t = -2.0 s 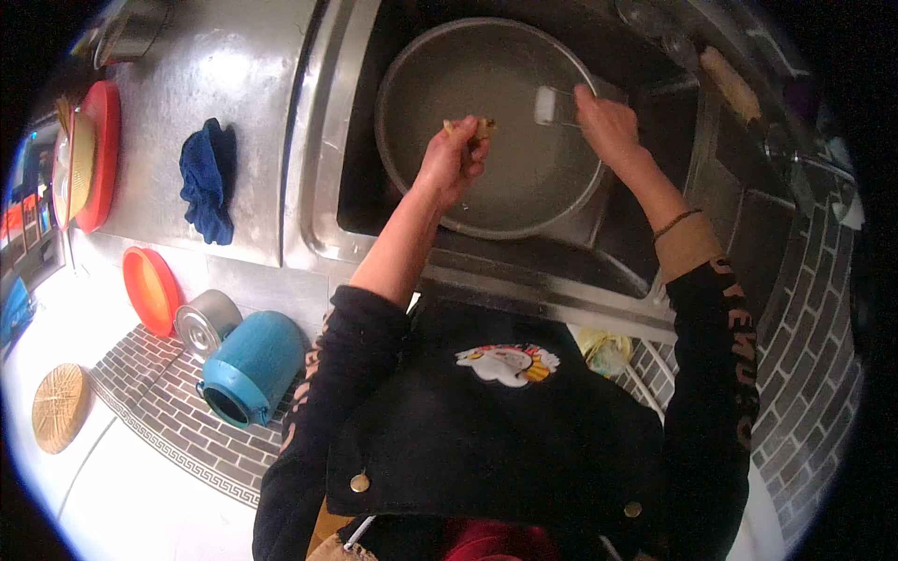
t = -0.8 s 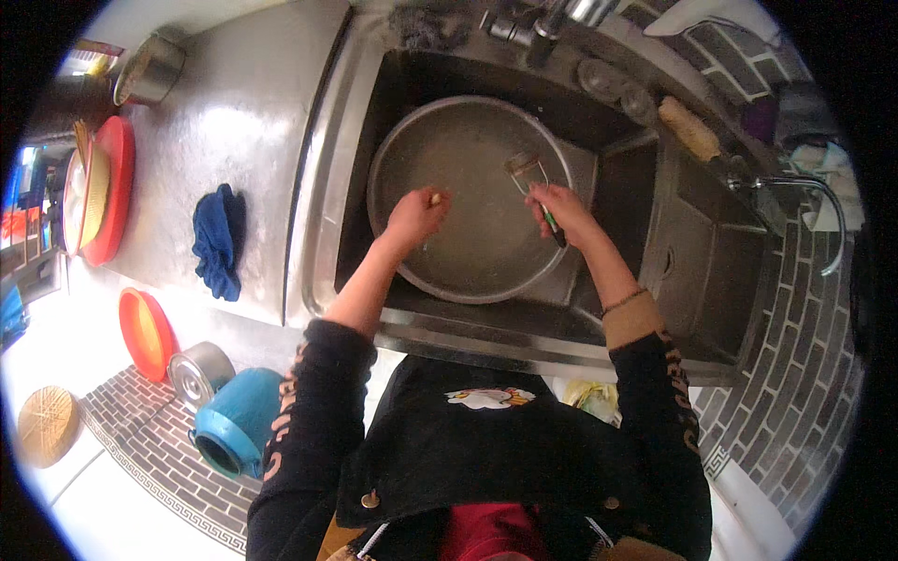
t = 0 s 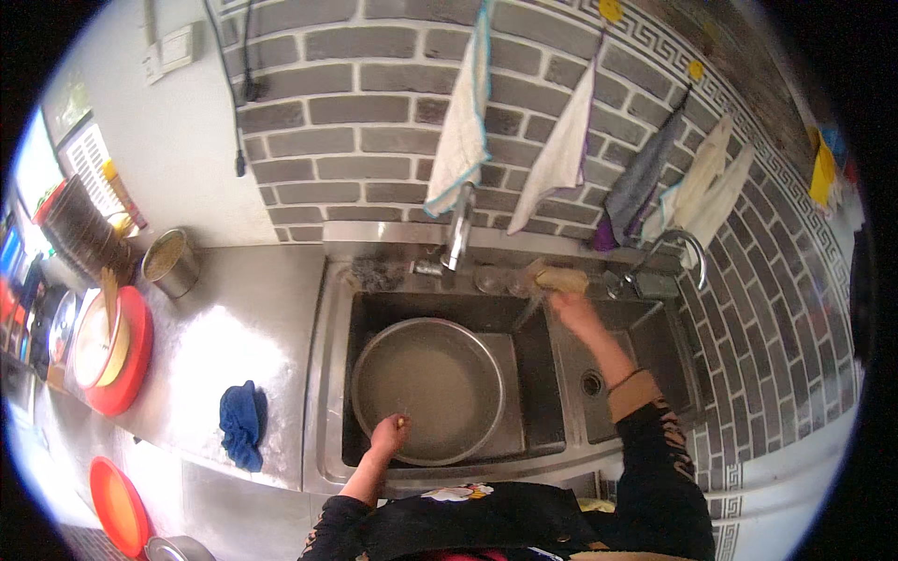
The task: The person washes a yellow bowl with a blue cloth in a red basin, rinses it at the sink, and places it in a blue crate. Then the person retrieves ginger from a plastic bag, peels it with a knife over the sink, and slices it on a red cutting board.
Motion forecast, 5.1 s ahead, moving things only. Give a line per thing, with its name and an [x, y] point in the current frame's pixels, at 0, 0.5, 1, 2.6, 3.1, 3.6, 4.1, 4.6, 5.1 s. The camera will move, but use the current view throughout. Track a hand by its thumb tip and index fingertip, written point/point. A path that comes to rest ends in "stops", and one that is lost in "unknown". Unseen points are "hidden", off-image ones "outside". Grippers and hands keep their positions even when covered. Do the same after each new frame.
metal peeler with green and black handle: [540, 285] [376, 33] outside [331, 2] [331, 2] [331, 2] hidden hidden hidden
cleaver with red handle: hidden hidden hidden hidden [155, 428] [136, 521] [110, 514] [86, 426] [110, 360]
pink-rimmed yellow basket of bowls and chopsticks: [101, 337] [101, 337] [101, 337] [101, 337] [101, 337] [101, 337] [101, 341] [125, 346] [193, 341]
stubby piece of ginger: [401, 421] [414, 422] [420, 419] [389, 413] [238, 479] hidden hidden hidden hidden
long thin piece of ginger: hidden hidden hidden hidden hidden [137, 545] [110, 528] [77, 440] [93, 368]
left hand: [409, 421]/[405, 419] [419, 422]/[414, 421] [425, 419]/[419, 418] [397, 405]/[397, 403] [202, 463]/[222, 430] [140, 524]/[149, 532] [113, 516]/[119, 522] [89, 431]/[92, 441] [112, 371]/[111, 377]
right hand: [554, 288]/[555, 295] [385, 54]/[400, 61] [334, 46]/[354, 56] unknown

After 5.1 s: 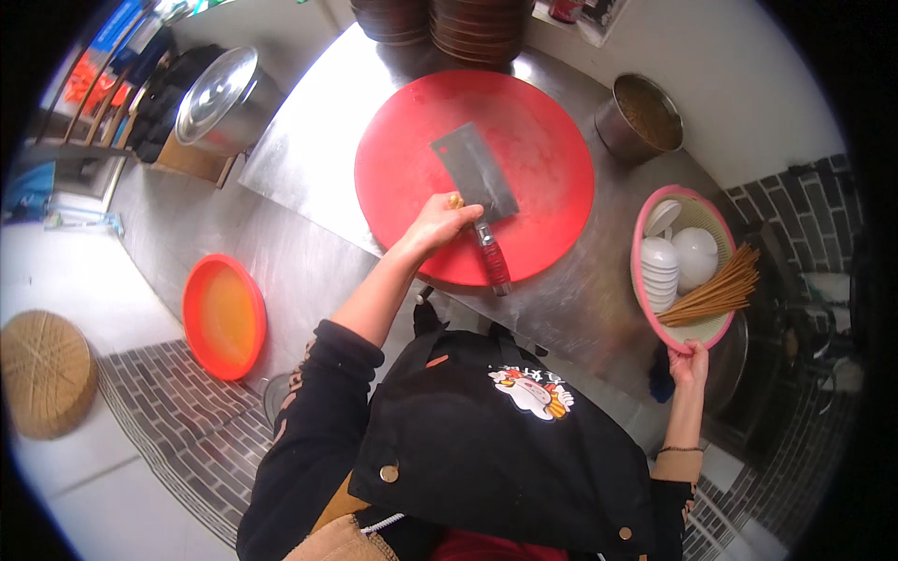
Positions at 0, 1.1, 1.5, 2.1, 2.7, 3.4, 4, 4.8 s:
cleaver with red handle: [477, 189] [519, 190] [526, 210] [522, 205] [521, 207] [519, 207] [483, 218] [478, 213]
stubby piece of ginger: hidden [421, 198] [425, 206] [458, 210] [454, 225] [449, 211] stops
long thin piece of ginger: [456, 201] [397, 158] [408, 173] stops
left hand: [480, 210]/[470, 218] [404, 165]/[402, 150] [422, 208]/[429, 193] [450, 214]/[447, 202] [445, 230]/[448, 213] [440, 199]/[432, 209] [448, 210]/[438, 206] [453, 214]/[440, 212]
right hand: [688, 340]/[687, 336] [520, 244]/[532, 216] [532, 254]/[537, 234] [533, 242]/[537, 228] [530, 246]/[536, 224] [528, 247]/[534, 227] [498, 265]/[498, 248] [492, 248]/[489, 253]

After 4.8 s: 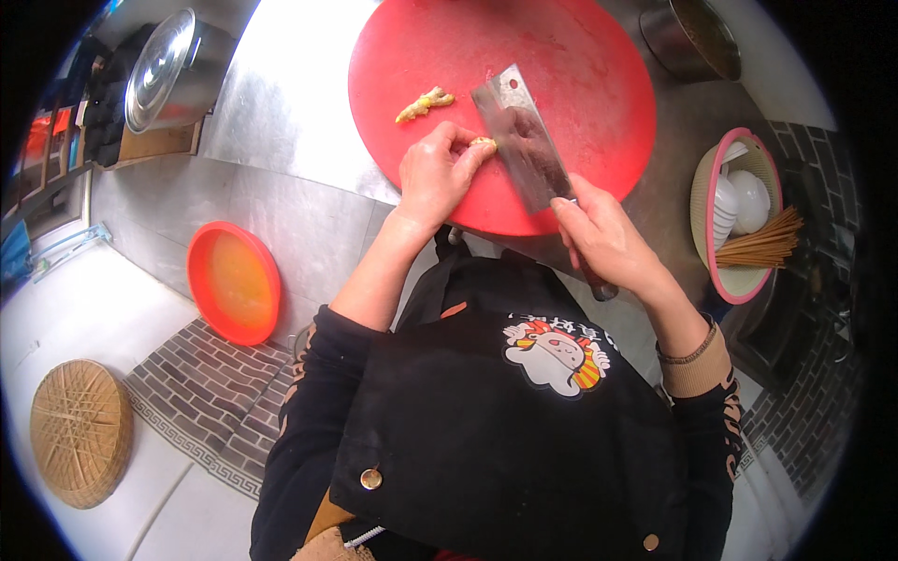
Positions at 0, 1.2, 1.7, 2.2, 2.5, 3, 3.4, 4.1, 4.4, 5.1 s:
cleaver with red handle: [530, 151] [543, 165] [547, 162] [533, 148] [582, 124] [599, 149] [601, 153] [586, 139] [586, 135] [549, 160]
stubby piece of ginger: [483, 144] [496, 149] [498, 145] [502, 149] [497, 160] [497, 154] [497, 149] [498, 141] [498, 141] [521, 145]
small ginger trimmings: hidden hidden hidden hidden [518, 152] [519, 136] [524, 109] [342, 75] [322, 120] [322, 120]
left hand: [490, 148]/[471, 145] [497, 154]/[486, 143] [499, 141]/[488, 140] [501, 148]/[493, 143] [494, 165]/[482, 150] [515, 147]/[504, 106] [520, 114]/[515, 102] [350, 82]/[349, 64] [410, 101]/[405, 79] [525, 149]/[511, 175]
right hand: [556, 199]/[548, 201] [564, 220]/[564, 214] [572, 216]/[571, 220] [559, 192]/[555, 205] [599, 175]/[583, 173] [610, 207]/[612, 177] [609, 199]/[618, 169] [596, 196]/[610, 157] [599, 192]/[609, 157] [577, 209]/[575, 185]

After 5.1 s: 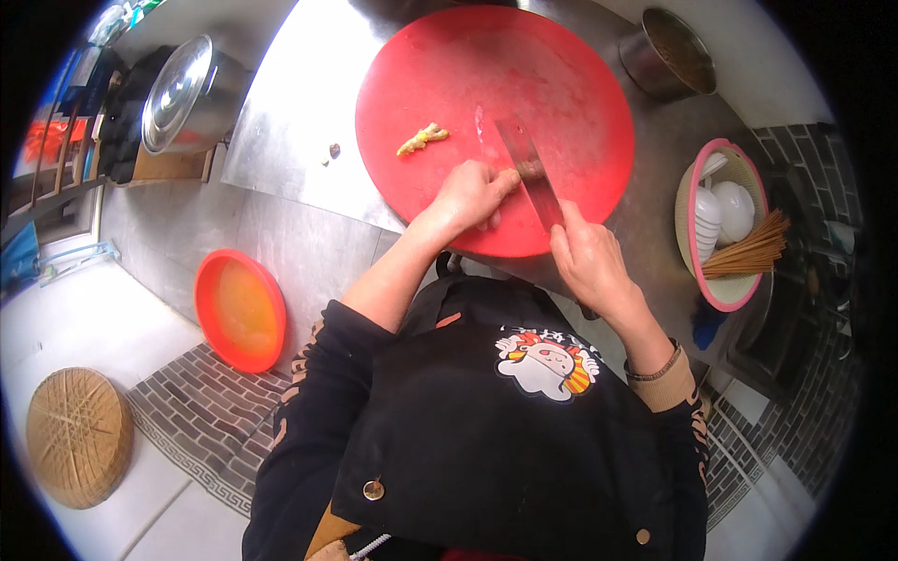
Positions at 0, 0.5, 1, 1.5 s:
right hand: [561, 228]/[559, 207] [552, 213]/[561, 210] [554, 210]/[563, 208] [559, 211]/[565, 207]

